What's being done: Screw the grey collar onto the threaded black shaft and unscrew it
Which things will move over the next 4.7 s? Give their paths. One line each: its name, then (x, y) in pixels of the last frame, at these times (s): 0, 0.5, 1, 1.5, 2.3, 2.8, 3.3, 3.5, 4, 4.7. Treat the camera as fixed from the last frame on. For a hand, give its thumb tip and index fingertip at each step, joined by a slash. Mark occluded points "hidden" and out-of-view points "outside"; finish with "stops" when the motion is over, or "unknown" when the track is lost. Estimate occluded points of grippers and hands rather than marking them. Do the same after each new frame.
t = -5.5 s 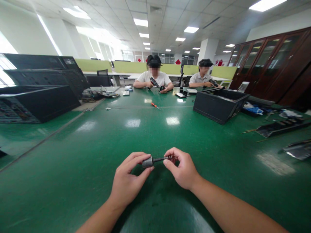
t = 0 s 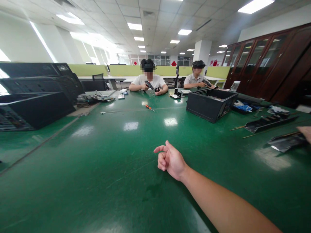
grey metal collar: hidden hidden (122, 172) (139, 171) (143, 174) stops
threaded black shaft: hidden hidden (125, 168) (151, 167) (155, 170) stops
right hand: (166, 140)/(155, 152) (165, 141)/(155, 151) (162, 157)/(159, 152) (157, 173)/(149, 167) (150, 175)/(148, 174) (149, 175)/(148, 175) stops

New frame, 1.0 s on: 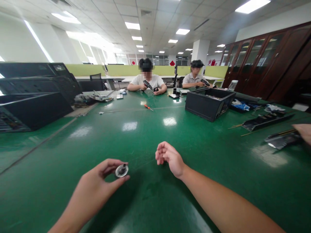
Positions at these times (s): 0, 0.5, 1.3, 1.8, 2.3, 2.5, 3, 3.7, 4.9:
grey metal collar: (121, 172) (139, 170) stops
threaded black shaft: (124, 168) (150, 166) (155, 169) stops
left hand: (133, 172)/(130, 164) (143, 174)/(142, 164) (145, 177)/(145, 170) (144, 176)/(145, 170) (144, 176)/(144, 169) (144, 176)/(144, 169) (144, 175)/(144, 168) stops
right hand: (162, 156)/(158, 151) (156, 172)/(149, 166) (149, 174)/(147, 173) (149, 174)/(148, 174) (150, 174)/(149, 173) stops

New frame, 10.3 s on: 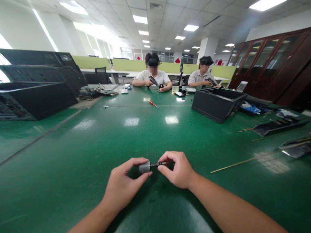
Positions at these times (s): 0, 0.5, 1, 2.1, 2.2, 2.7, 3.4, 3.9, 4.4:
grey metal collar: (144, 168) (144, 167) (143, 166) (142, 165) (142, 165) (141, 165) stops
left hand: (149, 172)/(147, 162) (148, 171)/(147, 161) (148, 170)/(146, 161) (146, 169)/(144, 160) (146, 168)/(144, 160) (146, 167)/(143, 159) stops

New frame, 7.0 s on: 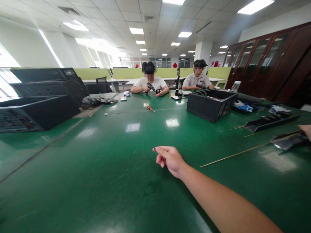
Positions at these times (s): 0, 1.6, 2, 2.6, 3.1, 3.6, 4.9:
grey metal collar: hidden hidden hidden (128, 175) (142, 168) stops
threaded black shaft: hidden hidden hidden (132, 172) (153, 166) stops
right hand: (156, 147)/(153, 153) (144, 168)/(139, 172) (144, 169)/(139, 173) (155, 163)/(153, 157) (155, 172)/(151, 164) (152, 171)/(149, 167) (150, 170)/(150, 171)

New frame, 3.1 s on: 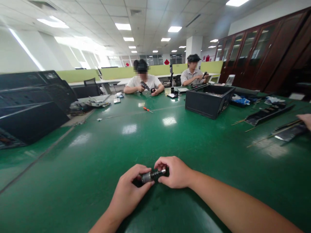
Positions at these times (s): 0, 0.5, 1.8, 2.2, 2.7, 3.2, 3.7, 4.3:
right hand: (161, 180)/(156, 171) (158, 179)/(155, 176) (156, 179)/(156, 180) (157, 179)/(156, 180) (155, 179)/(156, 180) stops

